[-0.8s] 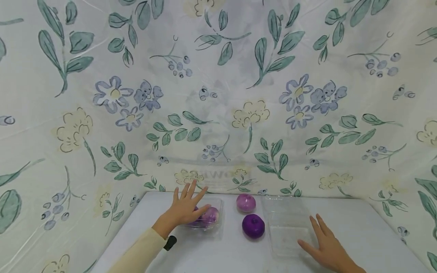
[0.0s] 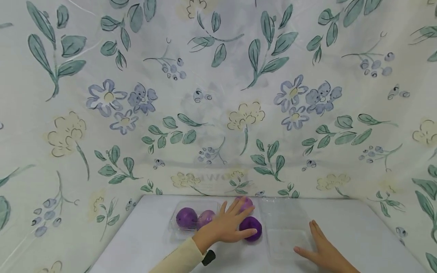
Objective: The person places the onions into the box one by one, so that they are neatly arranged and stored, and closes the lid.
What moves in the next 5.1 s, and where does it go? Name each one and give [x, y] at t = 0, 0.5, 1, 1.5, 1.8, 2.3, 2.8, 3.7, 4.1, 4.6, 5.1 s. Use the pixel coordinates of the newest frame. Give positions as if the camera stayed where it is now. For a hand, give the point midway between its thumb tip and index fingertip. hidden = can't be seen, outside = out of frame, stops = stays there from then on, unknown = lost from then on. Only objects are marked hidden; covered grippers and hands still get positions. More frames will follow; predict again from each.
dark purple onion: [251, 228] [251, 228] [252, 227] [252, 228] [252, 228] [250, 218] [264, 213] [288, 226] [294, 231] [298, 233] [301, 235]
left hand: [243, 215] [249, 225] [246, 224] [247, 227] [248, 228] [245, 219] [260, 214] [283, 226] [289, 231] [293, 232] [296, 235]

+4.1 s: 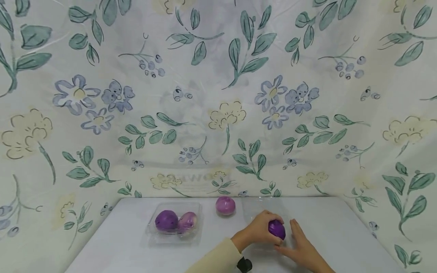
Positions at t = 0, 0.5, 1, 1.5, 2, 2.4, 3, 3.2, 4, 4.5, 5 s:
left hand: [270, 230] [273, 231] [276, 233] [277, 233] [278, 230] [274, 217] [249, 189] [239, 189] [227, 197] [223, 202] [224, 204]

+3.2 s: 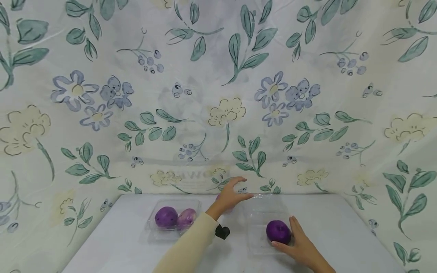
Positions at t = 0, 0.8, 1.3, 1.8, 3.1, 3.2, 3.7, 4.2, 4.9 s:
light pink onion: [225, 202] [225, 202] [229, 200] [229, 201] [245, 195] [249, 197] [258, 207] [263, 222] [262, 228]
left hand: [238, 186] [226, 194] [223, 199] [223, 201] [239, 194] [243, 196] [253, 207] [258, 222] [258, 228]

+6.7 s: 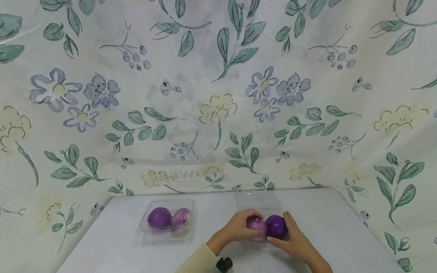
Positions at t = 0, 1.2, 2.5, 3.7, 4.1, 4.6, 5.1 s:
left hand: [252, 224] [247, 218] [229, 203] [232, 200] [233, 200] [242, 205] [242, 213]

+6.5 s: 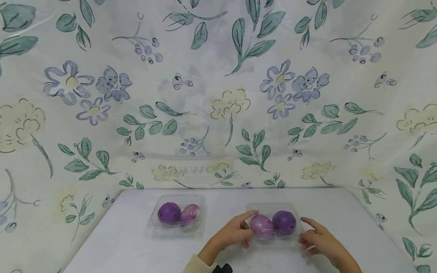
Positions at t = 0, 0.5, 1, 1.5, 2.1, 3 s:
dark purple onion: [284, 223] [284, 223] [284, 223] [284, 223] [276, 219] [259, 206]
light pink onion: [262, 227] [262, 227] [262, 227] [262, 227] [254, 223] [239, 211]
clear plastic clamshell box: [273, 224] [273, 224] [271, 223] [268, 223] [265, 220] [249, 209]
left hand: [245, 221] [244, 221] [245, 221] [244, 220] [242, 220] [227, 209]
right hand: [289, 225] [288, 225] [285, 221] [278, 222] [272, 220] [254, 207]

